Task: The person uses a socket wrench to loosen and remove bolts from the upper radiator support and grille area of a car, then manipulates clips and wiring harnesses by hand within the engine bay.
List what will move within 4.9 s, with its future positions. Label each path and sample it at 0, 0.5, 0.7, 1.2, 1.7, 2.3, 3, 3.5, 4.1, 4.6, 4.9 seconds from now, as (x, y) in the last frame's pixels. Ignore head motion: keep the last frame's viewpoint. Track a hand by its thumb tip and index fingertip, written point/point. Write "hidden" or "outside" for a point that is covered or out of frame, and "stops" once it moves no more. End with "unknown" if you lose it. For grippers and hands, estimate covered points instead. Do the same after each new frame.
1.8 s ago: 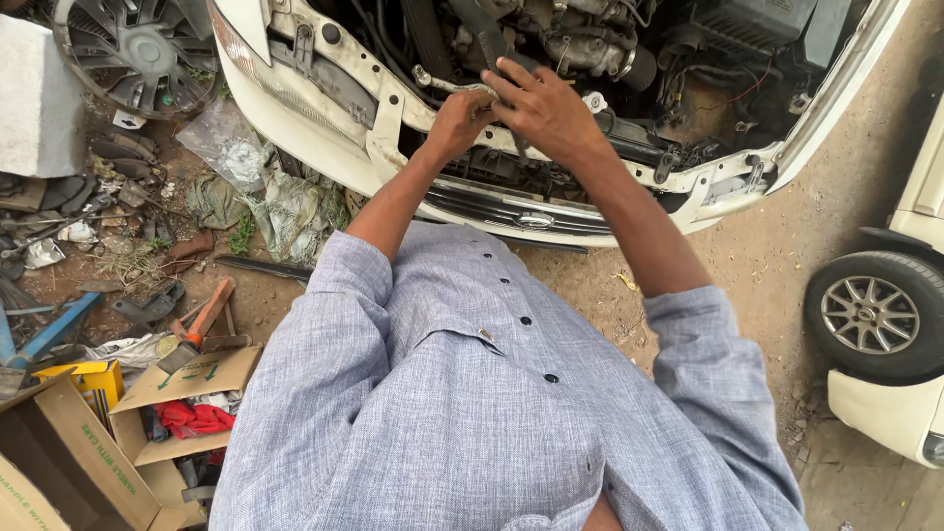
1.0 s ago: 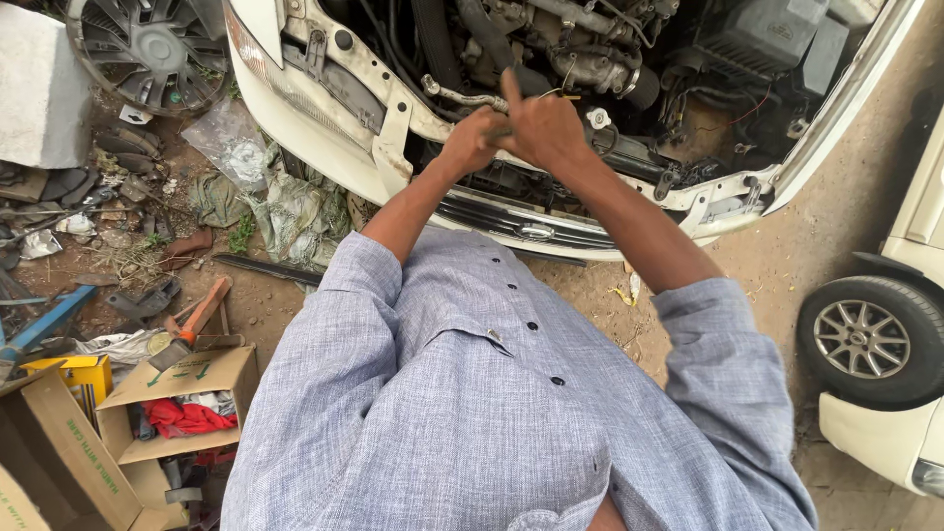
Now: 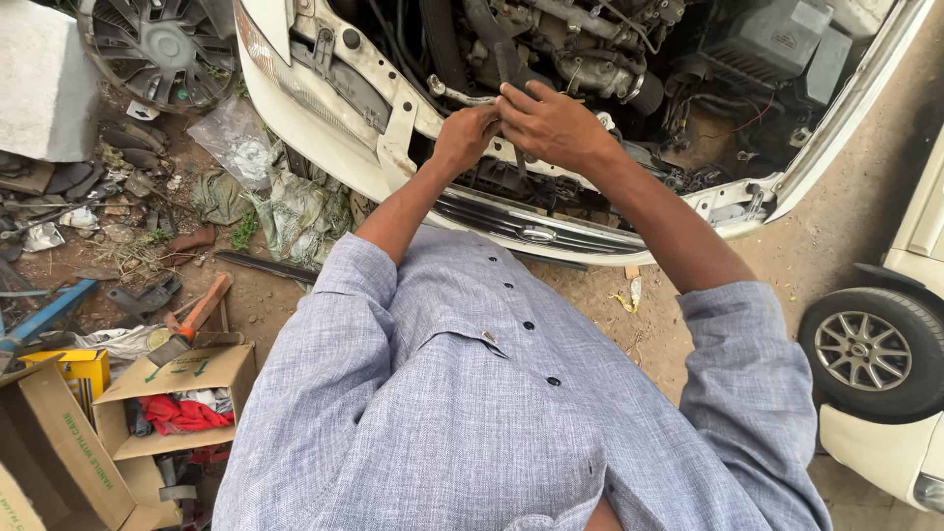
dark metal T-handle socket wrench: (512, 130) (506, 119) (500, 127) (509, 123) (515, 104) (510, 106) (506, 102) (494, 16) (371, 6) stops
left hand: (500, 123)/(503, 113) (500, 121)/(497, 112) (496, 127)/(496, 119) (515, 147)/(508, 111) (494, 138)/(498, 100) (480, 125)/(488, 107) (487, 127)/(496, 89) (452, 117)/(434, 53) (390, 24)/(390, 11) (383, 29)/(385, 22) (384, 30)/(384, 20)
right hand: (528, 131)/(512, 119) (517, 146)/(505, 94) (497, 152)/(511, 102) (505, 144)/(526, 93) (514, 118)/(529, 88) (495, 119)/(527, 103) (487, 122)/(527, 108) (488, 30)/(535, 36) (397, 14)/(405, 11) stops

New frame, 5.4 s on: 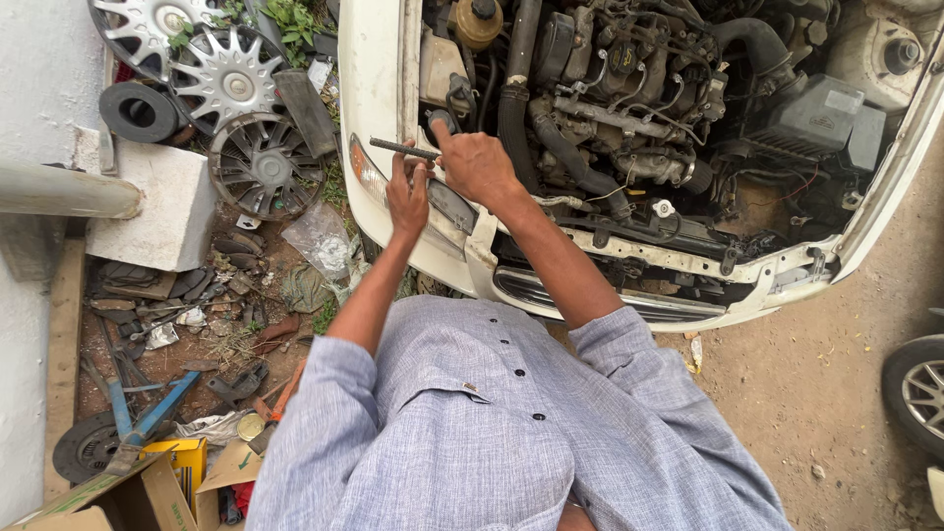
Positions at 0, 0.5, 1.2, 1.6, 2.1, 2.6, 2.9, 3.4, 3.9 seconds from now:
dark metal T-handle socket wrench: (419, 153) (418, 147) (421, 152) (417, 165) (496, 204) (660, 267) (658, 259) (654, 255) (641, 256)
left hand: (421, 160)/(411, 135) (439, 139)/(417, 147) (428, 155)/(427, 145) (432, 166)/(436, 161) (502, 223)/(494, 222) (546, 306)/(544, 294) (552, 312)/(550, 300) stops
right hand: (440, 158)/(446, 135) (447, 146)/(462, 133) (447, 158)/(440, 147) (458, 174)/(447, 160) (489, 225)/(500, 195) (657, 286)/(665, 281) (661, 272)/(669, 262) (656, 265)/(663, 256) (655, 258)/(653, 252)

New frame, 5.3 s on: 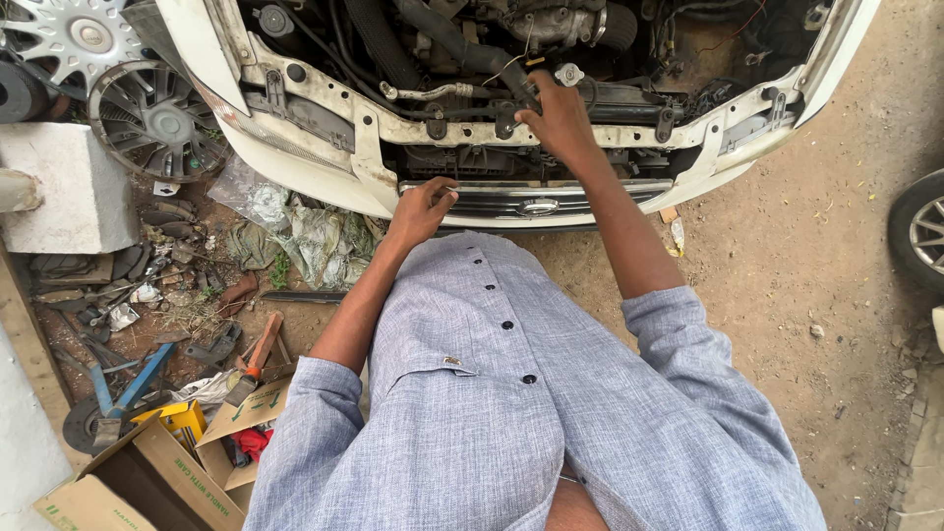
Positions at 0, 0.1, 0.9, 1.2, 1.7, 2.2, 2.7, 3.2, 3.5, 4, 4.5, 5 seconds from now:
dark metal T-handle socket wrench: (528, 100) (531, 84) (532, 98) (529, 89) (544, 111) (529, 97) (530, 97) (537, 101) (545, 113) (548, 99) (550, 114) (537, 96)
left hand: (454, 196)/(452, 183) (454, 197)/(454, 185) (527, 104)/(525, 86) (527, 112)/(530, 107) (536, 120)/(535, 115) (531, 116)/(527, 115) (531, 114)/(526, 112) (538, 117)/(542, 107) (538, 114)/(542, 113) (534, 95)/(534, 78) (540, 106)/(542, 96) (542, 104)/(536, 104)
right hand: (519, 115)/(528, 86) (527, 103)/(540, 72) (531, 102)/(553, 98) (546, 110)/(535, 99) (548, 109)/(534, 81) (553, 110)/(535, 97) (538, 108)/(536, 88) (549, 110)/(527, 58) (551, 108)/(553, 79) (564, 78)/(556, 28) (559, 92)/(547, 72) (534, 89)/(554, 58)

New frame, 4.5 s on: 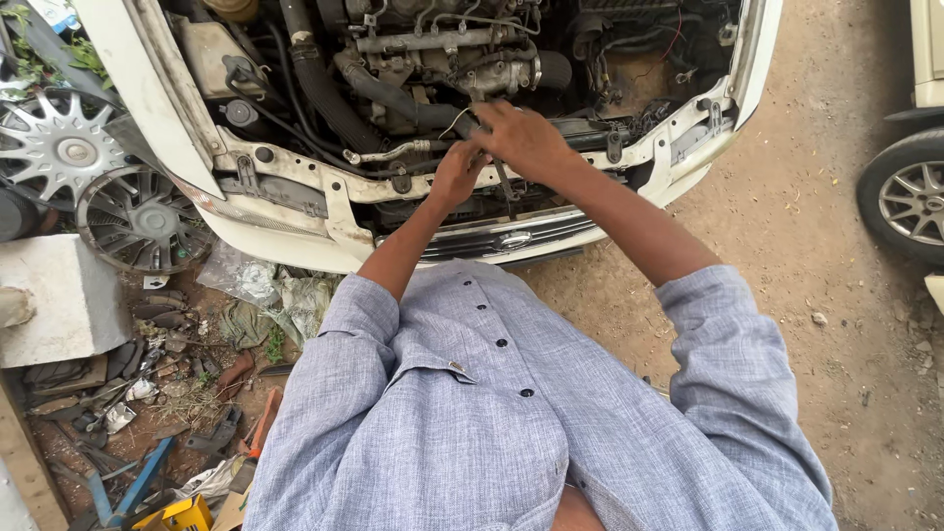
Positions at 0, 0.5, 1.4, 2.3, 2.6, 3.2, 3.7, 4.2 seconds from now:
dark metal T-handle socket wrench: (497, 162) (483, 149) (473, 152) (470, 141) (473, 145) (473, 145) (494, 172) (540, 303)
left hand: (489, 157)/(489, 148) (490, 155)/(485, 156) (495, 162)/(487, 128) (434, 126)/(458, 133) (433, 128)/(455, 133) (450, 124)/(467, 133) (431, 176)/(463, 148) (497, 321)/(470, 292)
right hand: (499, 142)/(484, 128) (478, 143)/(491, 115) (479, 167)/(495, 125) (461, 158)/(504, 150) (469, 154)/(499, 146) (476, 154)/(504, 152) (498, 184)/(508, 173) (531, 316)/(536, 308)

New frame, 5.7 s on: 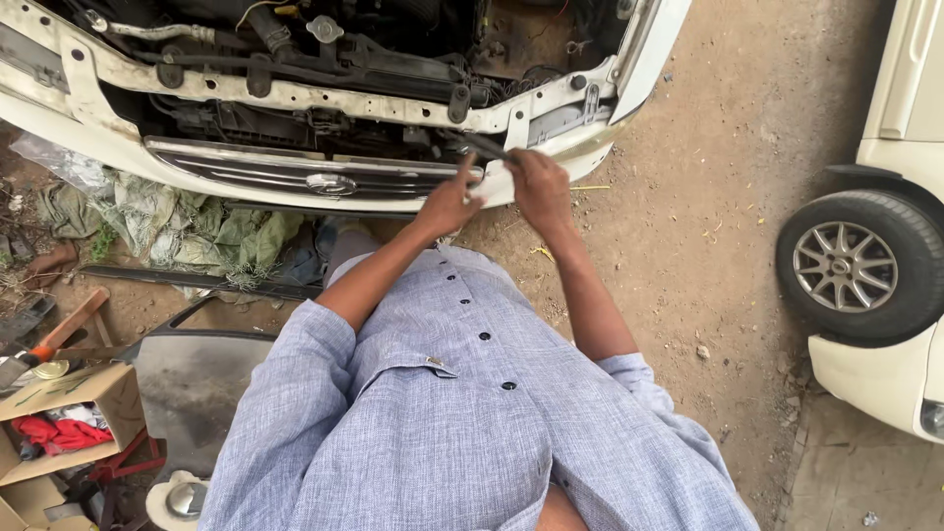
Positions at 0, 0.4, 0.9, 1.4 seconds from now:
dark metal T-handle socket wrench: (490, 149) (511, 99) (522, 98) (506, 107)
small metal bolt: (468, 199) (444, 204) (426, 192) (431, 188)
left hand: (483, 200)/(470, 157) (454, 213)/(450, 197) (434, 198)/(430, 188) (438, 193)/(434, 183)
right hand: (507, 160)/(510, 152) (523, 115)/(531, 106) (527, 109)/(535, 97) (520, 106)/(514, 97)

